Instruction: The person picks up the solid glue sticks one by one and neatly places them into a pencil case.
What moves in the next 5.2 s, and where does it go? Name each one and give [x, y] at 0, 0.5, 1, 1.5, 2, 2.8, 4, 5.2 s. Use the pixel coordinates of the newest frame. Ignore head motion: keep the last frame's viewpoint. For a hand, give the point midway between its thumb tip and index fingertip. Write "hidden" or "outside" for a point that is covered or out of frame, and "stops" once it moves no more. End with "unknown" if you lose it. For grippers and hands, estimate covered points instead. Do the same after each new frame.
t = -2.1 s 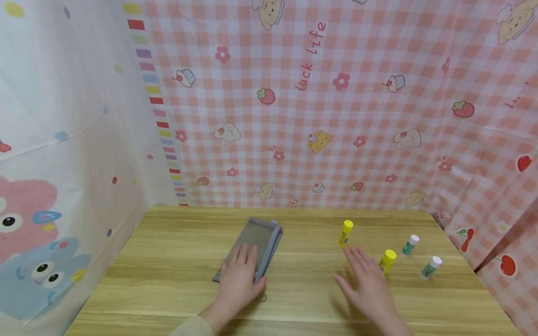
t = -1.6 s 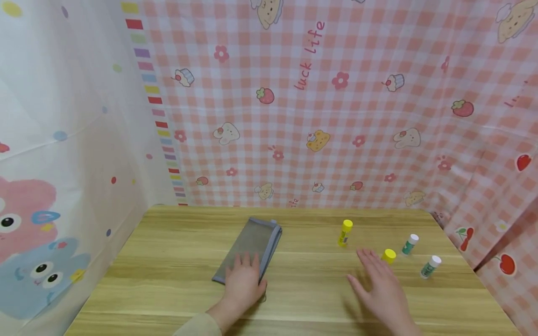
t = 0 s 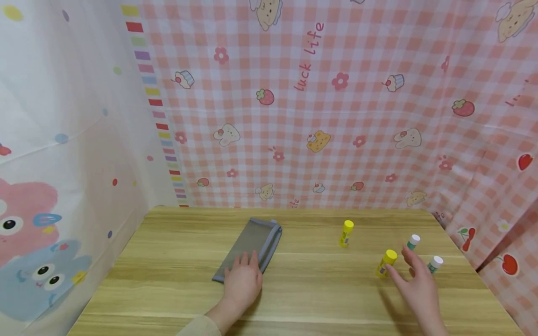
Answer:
yellow glue stick: [387, 263] [387, 263] [386, 263] [386, 263] [383, 263] [353, 262] [307, 260] [281, 254]
right hand: [388, 252] [386, 253] [384, 252] [382, 254] [379, 253] [351, 251] [307, 250] [284, 242]

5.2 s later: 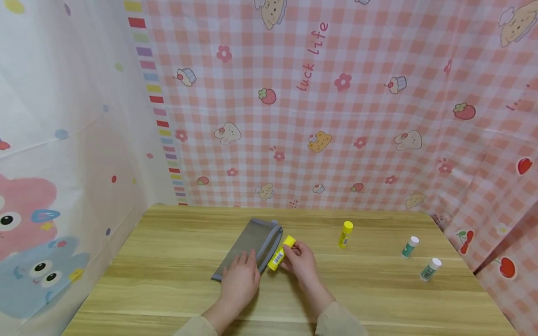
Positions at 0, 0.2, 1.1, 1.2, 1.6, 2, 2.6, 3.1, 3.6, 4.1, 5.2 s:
yellow glue stick: [281, 254] [278, 252] [271, 252] [271, 252] [271, 252] [267, 252] [249, 241] stops
right hand: [283, 242] [280, 241] [273, 240] [273, 240] [272, 241] [272, 243] [273, 242] [279, 241] [289, 241] [300, 240] [329, 237]

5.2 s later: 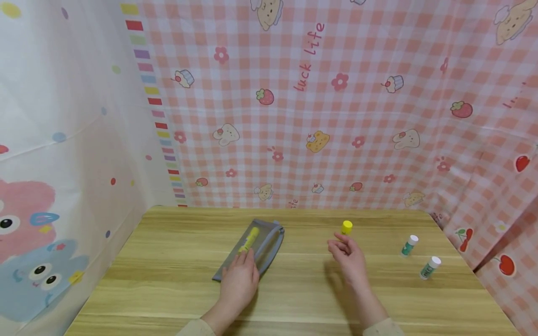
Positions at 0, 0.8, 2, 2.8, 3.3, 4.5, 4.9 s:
yellow glue stick: [346, 230] [346, 230] [346, 230] [345, 234] [345, 234] [339, 235] [334, 237]
right hand: [328, 236] [347, 232] [347, 227] [344, 225] [342, 225] [337, 226] [333, 227]

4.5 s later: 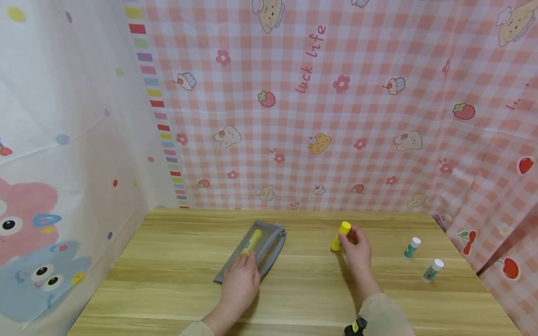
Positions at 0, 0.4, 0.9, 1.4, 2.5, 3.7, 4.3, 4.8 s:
yellow glue stick: [340, 237] [336, 239] [326, 240] [316, 241] [299, 246] [282, 252] [275, 254] [273, 255]
right hand: [339, 228] [335, 229] [327, 230] [317, 231] [300, 235] [284, 240] [277, 242] [274, 243]

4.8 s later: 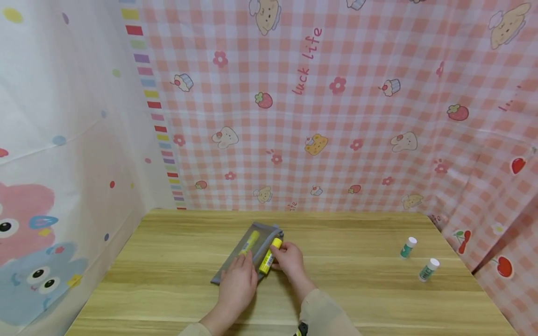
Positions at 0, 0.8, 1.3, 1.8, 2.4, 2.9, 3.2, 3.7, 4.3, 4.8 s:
yellow glue stick: [271, 256] [269, 256] [256, 246] stops
right hand: [271, 244] [270, 245] [271, 246] [272, 246] [280, 245] [294, 241] [306, 241] [331, 241] [362, 244] [389, 245]

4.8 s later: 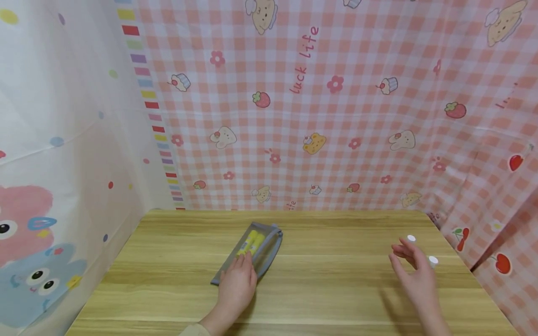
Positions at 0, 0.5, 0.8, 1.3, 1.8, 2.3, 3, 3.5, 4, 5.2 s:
green glue stick with white cap: [433, 261] [433, 261] [433, 261] [433, 261] [428, 267] [428, 267] [423, 268] [406, 261] [380, 257] [331, 255]
right hand: [388, 244] [425, 246] [437, 250] [432, 252] [425, 252] [420, 254] [416, 256] [399, 252] [375, 246] [329, 245]

